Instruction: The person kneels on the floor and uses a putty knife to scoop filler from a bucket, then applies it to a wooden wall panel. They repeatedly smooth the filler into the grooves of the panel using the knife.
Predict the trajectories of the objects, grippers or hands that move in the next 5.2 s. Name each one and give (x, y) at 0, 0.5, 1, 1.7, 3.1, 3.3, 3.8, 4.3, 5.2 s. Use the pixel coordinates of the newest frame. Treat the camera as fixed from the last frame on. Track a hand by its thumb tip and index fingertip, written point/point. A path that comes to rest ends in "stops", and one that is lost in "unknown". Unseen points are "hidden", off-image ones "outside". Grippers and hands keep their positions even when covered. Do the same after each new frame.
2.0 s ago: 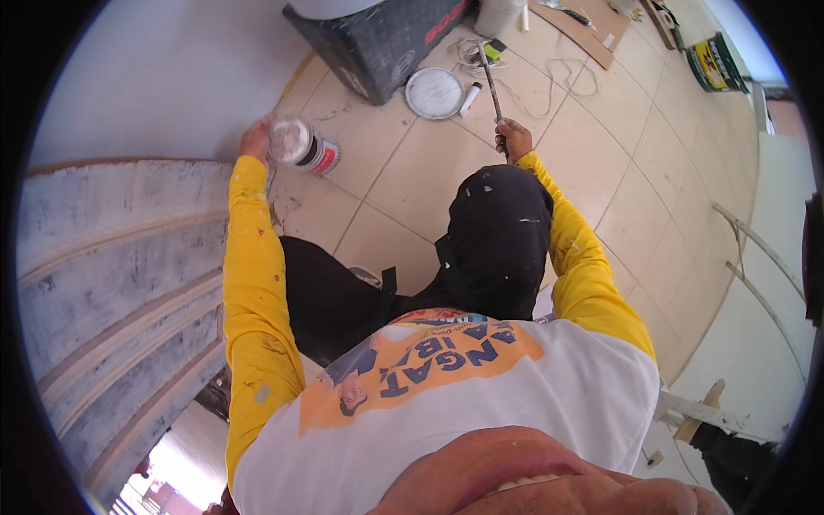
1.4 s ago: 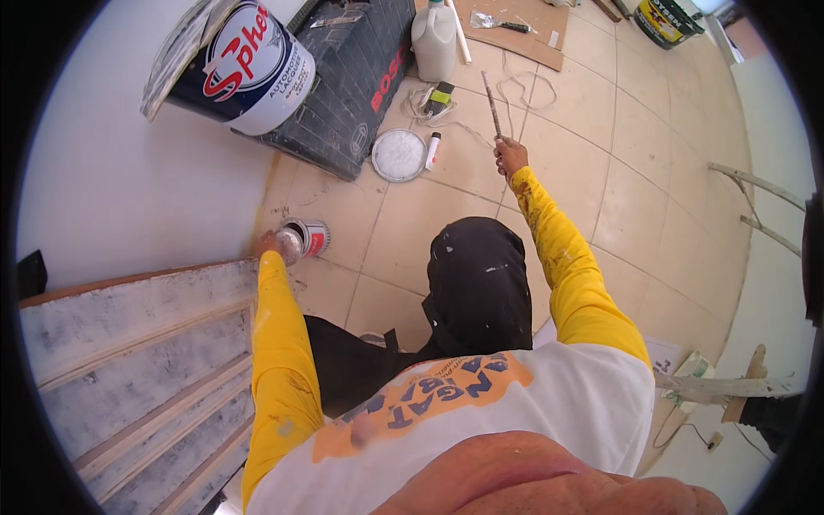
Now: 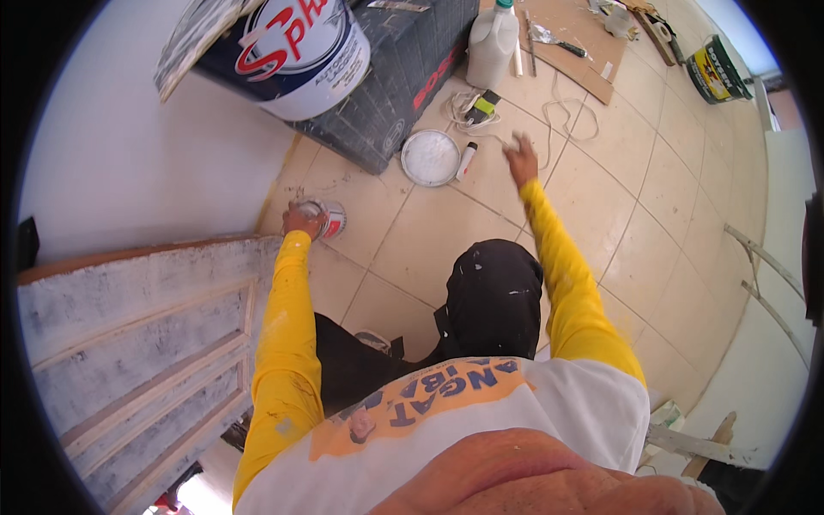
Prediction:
small red and white tin can: (327, 219) (341, 219) (337, 220) (345, 229) (348, 247) stops
paint-stained round tin lid: (310, 214) (333, 216) (327, 221) (338, 228) (340, 247) stops
black rag: hidden hidden hidden (323, 146) (323, 146) (323, 146) (331, 127) (332, 146) (327, 192)
left hand: (327, 216)/(291, 201) (347, 231)/(329, 184) (321, 230)/(318, 214) (331, 227)/(331, 221) (349, 266)/(338, 258) stops
right hand: (503, 149)/(514, 134) (540, 181)/(538, 162) (366, 229)/(361, 194) (363, 223)/(373, 224) (349, 175)/(349, 167) (345, 150)/(349, 143) (347, 142)/(350, 141) (343, 154)/(342, 153) (348, 157)/(346, 157)

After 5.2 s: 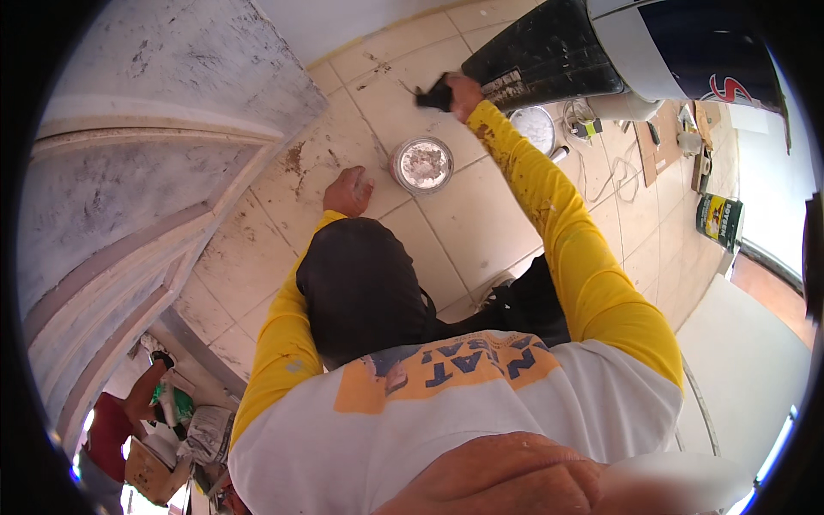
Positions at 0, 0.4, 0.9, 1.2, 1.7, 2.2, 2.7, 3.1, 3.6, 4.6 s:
small red and white tin can: (422, 166) (422, 166) (422, 166) (422, 166) (436, 143) (434, 133) (429, 129) (429, 133) (427, 132) (422, 134)
paint-stained round tin lid: (424, 164) (424, 164) (424, 164) (424, 164) (440, 139) (443, 126) (438, 120) (436, 123) (434, 123) (427, 124)
black rag: (436, 94) (415, 96) (457, 112) (433, 134) (447, 128) (449, 109) (452, 109) (458, 103) (456, 107) (463, 108)
left hand: (370, 182)/(362, 170) (369, 180)/(361, 168) (371, 182)/(362, 169) (383, 189)/(363, 162) (443, 170)/(422, 109) (448, 156)/(433, 95) (443, 154)/(422, 93) (440, 157)/(415, 96) stops
right hand: (450, 71)/(444, 69) (430, 79)/(425, 75) (462, 83)/(450, 77) (448, 103)/(437, 97) (451, 123)/(447, 107) (452, 109)/(454, 102) (450, 105)/(456, 103) (446, 119)/(454, 117) (448, 115)/(458, 115) (433, 124)/(436, 116)

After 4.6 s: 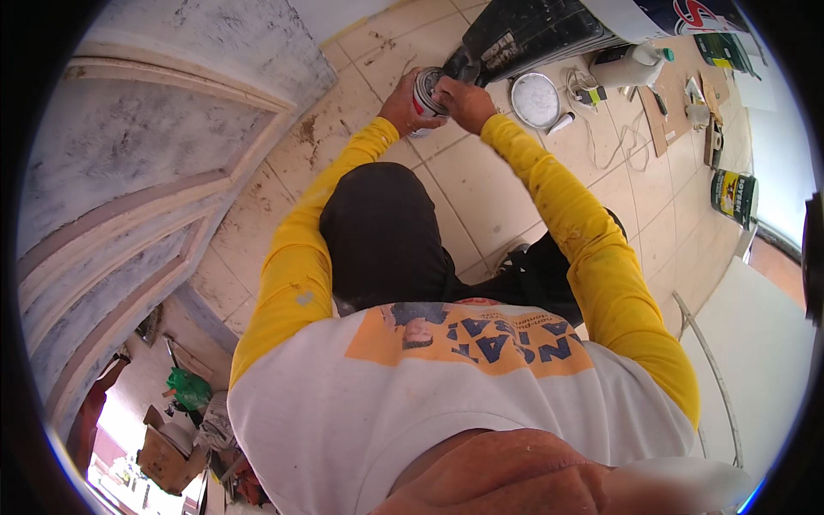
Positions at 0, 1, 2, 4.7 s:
small red and white tin can: (427, 99) (449, 210) (433, 275) hidden
paint-stained round tin lid: (431, 89) (451, 209) hidden hidden
black rag: (461, 67) (508, 134) (495, 102) (495, 102)
left hand: (443, 122)/(420, 69) (376, 164)/(363, 129) (351, 188)/(332, 170) unknown
right hand: (437, 89)/(440, 83) (439, 137)/(448, 122) (416, 263)/(436, 243) unknown

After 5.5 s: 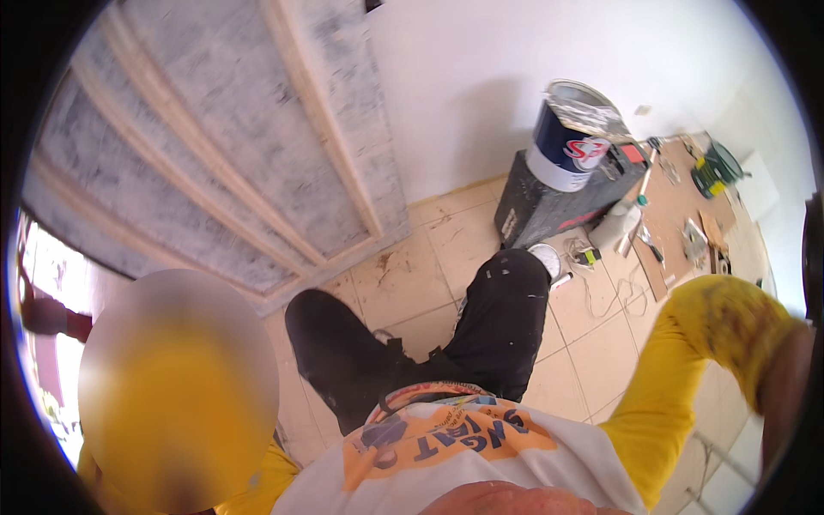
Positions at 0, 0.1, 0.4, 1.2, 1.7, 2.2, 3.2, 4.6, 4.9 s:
large blue and white filler can: (572, 139) (572, 139) (572, 139) (570, 139) (506, 125) (454, 240) stops
filler-covered wide putty blade: (590, 120) (590, 120) (590, 120) (624, 94) (556, 62) (471, 188) (407, 149) (457, 267) (466, 270)
dark steel wide putty blade: hidden hidden hidden hidden hidden hidden (443, 134) (514, 245) (521, 251)
flat wooden stirring stick: hidden hidden hidden hidden (482, 134) (441, 250) hidden hidden hidden
right hand: (789, 350)/(774, 268) (765, 204)/(732, 174) (622, 126)/(601, 158) (633, 116)/(630, 114) (571, 103)/(562, 95) (489, 202)/(485, 203) (430, 166)/(430, 168) (510, 265)/(506, 273) (509, 265)/(506, 273)

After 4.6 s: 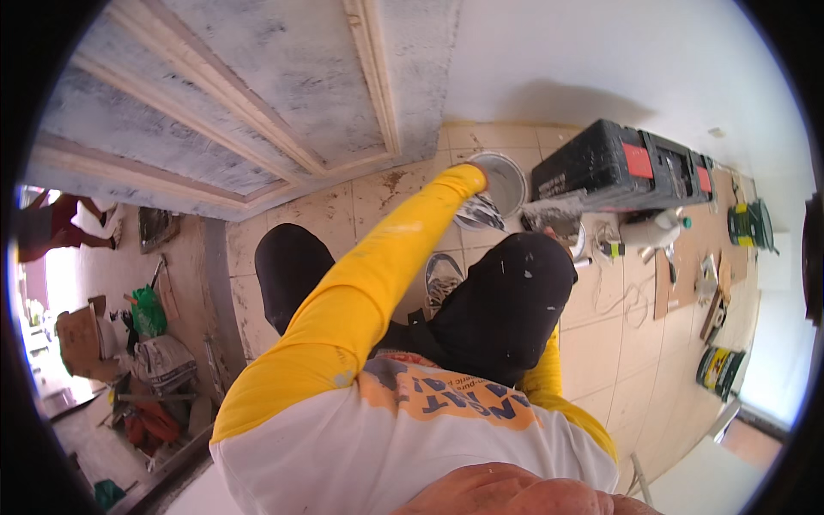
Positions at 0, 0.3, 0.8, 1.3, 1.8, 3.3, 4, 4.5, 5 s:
filler-covered wide putty blade: (478, 214) (486, 219) (491, 208) (475, 213) (470, 204) (406, 195) (379, 139) (328, 86) (350, 61)
dark steel wide putty blade: (552, 216) (558, 226) (551, 225) (525, 216) (515, 218) (531, 191) (447, 117) (502, 111) (515, 101)
left hand: (481, 187)/(472, 183) (490, 195)/(481, 189) (497, 185)/(481, 174) (491, 180)/(476, 175) (482, 183)/(479, 186) (401, 166)/(404, 194) (353, 114)/(385, 100) (295, 74)/(329, 64) (333, 73)/(333, 41)
right hand: (541, 237)/(532, 244) (540, 238)/(533, 244) (537, 240)/(530, 243) (534, 240)/(528, 242) (533, 236)/(529, 236) (541, 192)/(533, 185) (486, 165)/(437, 144) (513, 136)/(515, 109) (529, 126)/(531, 98)

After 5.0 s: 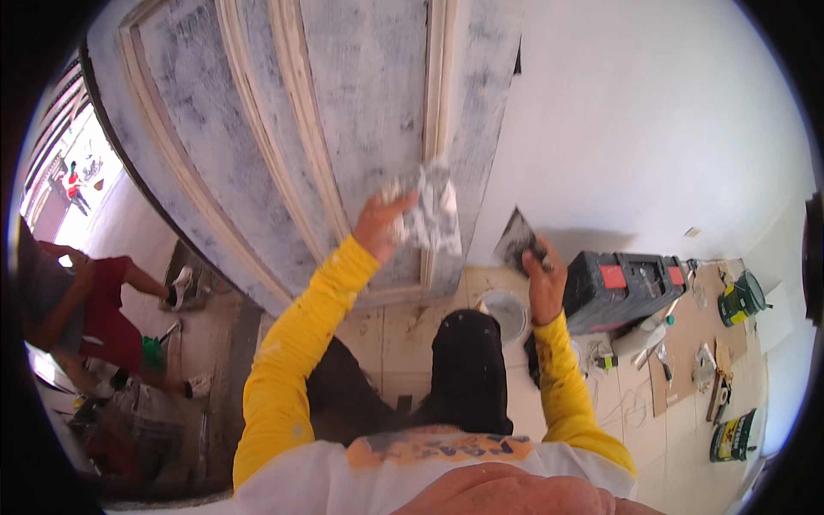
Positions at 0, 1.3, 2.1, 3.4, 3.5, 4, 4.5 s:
filler-covered wide putty blade: (427, 210) (420, 264) (431, 265) stops
dark steel wide putty blade: (519, 242) outside hidden hidden hidden hidden hidden
left hand: (417, 215)/(419, 194) (412, 254)/(417, 230) (427, 256)/(422, 226) (433, 261)/(424, 230) stops
right hand: (527, 258)/(528, 240) outside outside outside outside outside outside

